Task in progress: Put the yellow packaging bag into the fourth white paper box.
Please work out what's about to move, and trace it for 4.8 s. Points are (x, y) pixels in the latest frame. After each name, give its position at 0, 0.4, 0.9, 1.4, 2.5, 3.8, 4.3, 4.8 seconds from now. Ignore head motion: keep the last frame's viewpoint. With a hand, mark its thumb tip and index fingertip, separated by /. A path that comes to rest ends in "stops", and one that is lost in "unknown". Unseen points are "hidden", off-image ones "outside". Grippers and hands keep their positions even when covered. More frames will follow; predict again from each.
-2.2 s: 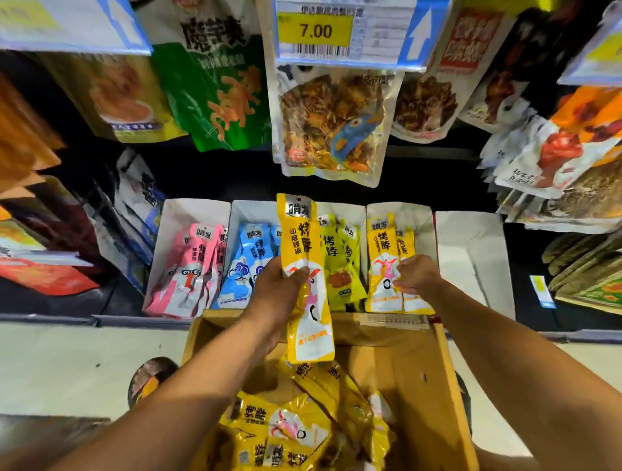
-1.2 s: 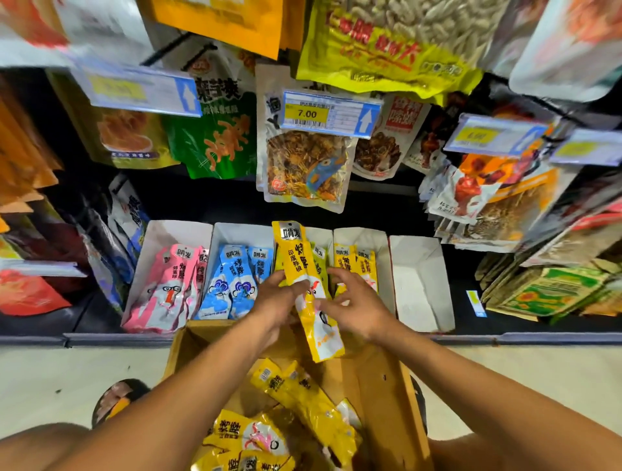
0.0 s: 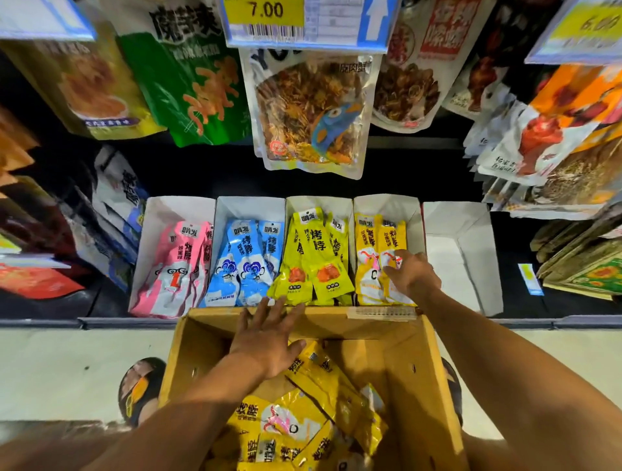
yellow snack packet: hidden hidden hidden hidden outside (208, 457) (151, 461) (146, 452)
left hand: (305, 339)/(302, 298) (305, 339)/(303, 298) (295, 348)/(298, 305) (243, 434)/(247, 384) outside/(195, 455) (200, 467)/(222, 450) (155, 442)/(162, 433) (140, 436)/(140, 430)
right hand: (383, 265)/(395, 254) (378, 263)/(394, 252) (379, 286)/(391, 260) (339, 389)/(346, 349) outside outside (262, 449)/(253, 452) (296, 454)/(289, 448)

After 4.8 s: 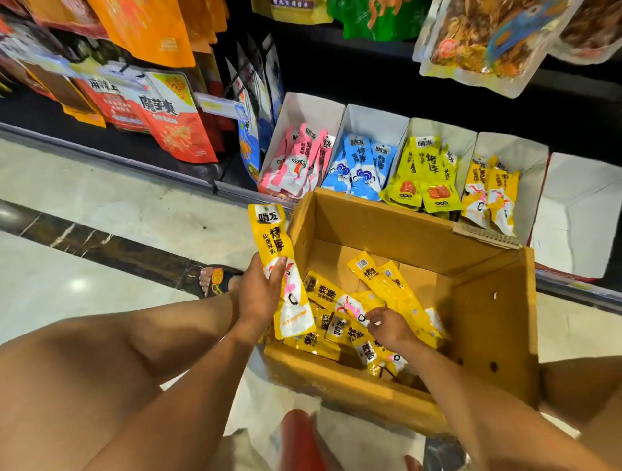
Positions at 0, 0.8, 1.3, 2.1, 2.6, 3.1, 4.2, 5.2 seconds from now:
yellow snack packet: (282, 272) (283, 273) (286, 271) (384, 190) (428, 172) (423, 175) (404, 176) (433, 187)
yellow snack packet: (346, 305) (343, 306) (358, 277) (465, 183) (499, 171) (485, 173) (489, 191) (480, 195)
left hand: (282, 258)/(277, 257) (287, 257)/(279, 254) (289, 259)/(282, 259) (418, 174)/(417, 169) (484, 169)/(478, 146) (469, 165)/(458, 152) (431, 155)/(428, 148) (461, 169)/(448, 165)
right hand: (371, 328)/(365, 323) (351, 308)/(352, 307) (371, 279)/(375, 289) (485, 195)/(491, 210) (511, 190)/(510, 195) (500, 187)/(499, 186) (496, 194)/(500, 191) (440, 187)/(464, 159)

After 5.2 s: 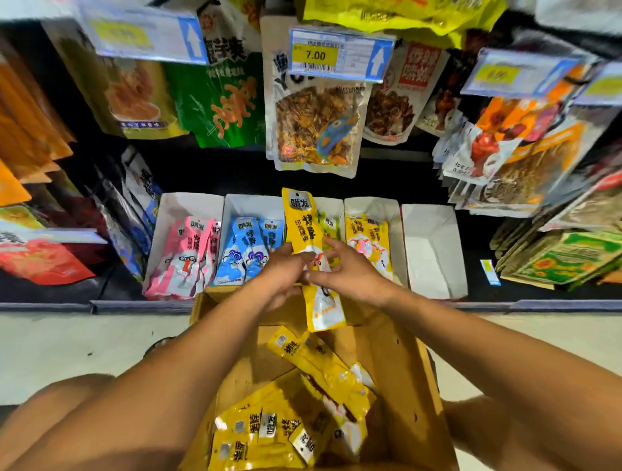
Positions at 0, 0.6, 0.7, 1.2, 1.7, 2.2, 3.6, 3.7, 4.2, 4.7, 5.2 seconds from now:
yellow snack packet: (313, 260) (377, 243) (381, 244) (370, 247) stops
yellow snack packet: (316, 367) (316, 367) (316, 367) (316, 367) (316, 367) (316, 367) (307, 359) (307, 363) (314, 379) (273, 391) (263, 396)
left hand: (319, 252)/(312, 246) (311, 289)/(310, 271) (309, 293)/(307, 274) (300, 300)/(298, 281) (293, 310)/(292, 284) (275, 360)/(275, 326) (268, 452)/(267, 436) (268, 451)/(267, 435) (276, 451)/(271, 439) (265, 391)/(267, 393) (265, 396)/(261, 390)
right hand: (304, 273)/(323, 239) (368, 248)/(378, 233) (372, 248)/(381, 233) (362, 249)/(371, 237) (365, 263)/(373, 248) (355, 338)/(353, 304) (319, 389)/(328, 365) (316, 387)/(323, 367) (322, 383)/(320, 377) (306, 408)/(299, 400) (330, 404)/(333, 387)

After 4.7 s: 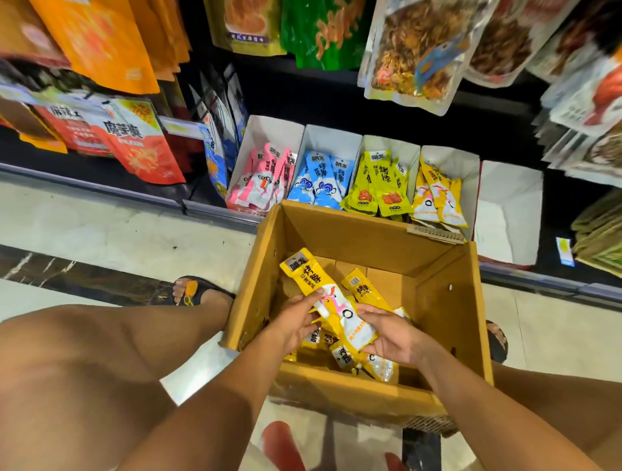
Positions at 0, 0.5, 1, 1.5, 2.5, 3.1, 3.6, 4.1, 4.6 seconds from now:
yellow snack packet: (328, 299) (317, 304) (320, 309) (319, 303) (361, 208) (370, 182) (367, 202) (395, 207) (392, 206)
yellow snack packet: (369, 295) (374, 304) (372, 305) (369, 300) (396, 209) (387, 205) (391, 203) (472, 202) (508, 211)
left hand: (325, 293)/(324, 298) (320, 303)/(317, 298) (323, 306)/(321, 303) (323, 298)/(324, 294) (381, 201)/(376, 189) (389, 176)/(392, 180) (386, 191)/(384, 181) (399, 200)/(404, 192) (388, 205)/(397, 205)
right hand: (358, 316)/(351, 310) (373, 328)/(377, 317) (384, 320)/(389, 304) (374, 310)/(377, 309) (403, 215)/(397, 208) (399, 200)/(400, 181) (407, 203)/(408, 201) (491, 204)/(492, 211) (517, 207)/(520, 214)

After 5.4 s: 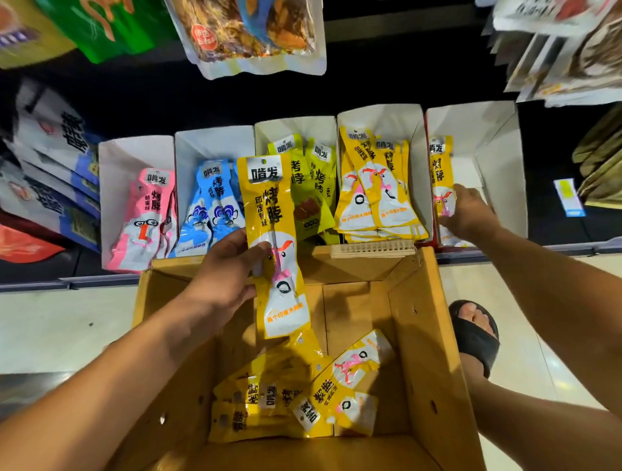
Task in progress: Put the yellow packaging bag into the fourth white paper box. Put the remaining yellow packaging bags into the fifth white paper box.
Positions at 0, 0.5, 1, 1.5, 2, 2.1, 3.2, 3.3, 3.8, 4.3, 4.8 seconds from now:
yellow snack packet: (275, 248) (275, 250) (281, 248) (308, 235) (312, 223) (322, 219) (468, 194) (465, 196) (462, 194) (464, 193) (466, 196)
yellow snack packet: (444, 189) (438, 191) (441, 194) (442, 198) stops
left hand: (268, 246)/(278, 236) (270, 249)/(279, 238) (273, 249)/(282, 236) (289, 248)/(291, 231) (299, 236)/(290, 220) (295, 224)/(293, 216) (307, 281)/(291, 233) (305, 281)/(292, 232) (305, 284)/(291, 234) (297, 287)/(290, 241) (242, 371)/(236, 310)
right hand: (441, 217)/(456, 190) (437, 224)/(435, 191) (436, 221)/(447, 191) (404, 222)/(394, 177) (277, 302)/(302, 226) (294, 291)/(311, 216) (462, 205)/(474, 197) (464, 206)/(473, 203) (460, 211)/(474, 205) (446, 221)/(463, 198) (370, 324)/(379, 286)

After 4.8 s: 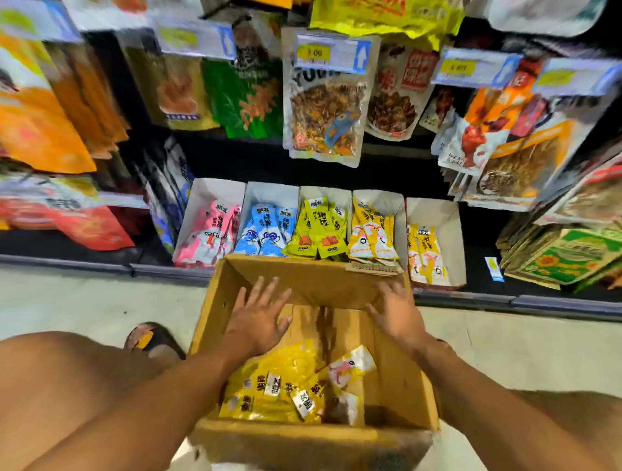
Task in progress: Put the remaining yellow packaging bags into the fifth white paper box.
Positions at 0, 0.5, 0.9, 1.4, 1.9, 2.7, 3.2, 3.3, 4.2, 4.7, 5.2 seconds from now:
yellow snack packet: (332, 379) (332, 379) (332, 379) (335, 381) (304, 338) (247, 341) (237, 339) (237, 338) (239, 341) (250, 329) (330, 277)
yellow snack packet: (340, 405) (340, 405) (340, 405) (340, 405) (340, 405) (340, 405) (340, 405) (340, 405) (312, 381) (314, 316) (360, 273)
left hand: (293, 315)/(288, 284) (257, 385)/(252, 355) (253, 388)/(253, 355) (251, 390)/(248, 355) (258, 379)/(242, 346) (240, 361)/(229, 363) (237, 358)/(224, 367) (237, 358)/(224, 365) (239, 360)/(227, 365) (248, 342)/(248, 337) (349, 294)/(345, 280)
right hand: (368, 306)/(375, 286) (338, 382)/(333, 360) (324, 387)/(310, 368) (326, 380)/(318, 380) (306, 323)/(311, 326) (267, 316)/(262, 319) (309, 363)/(307, 367) (311, 377)/(309, 377) (317, 375)/(315, 379) (326, 317)/(329, 318) (372, 271)/(373, 272)

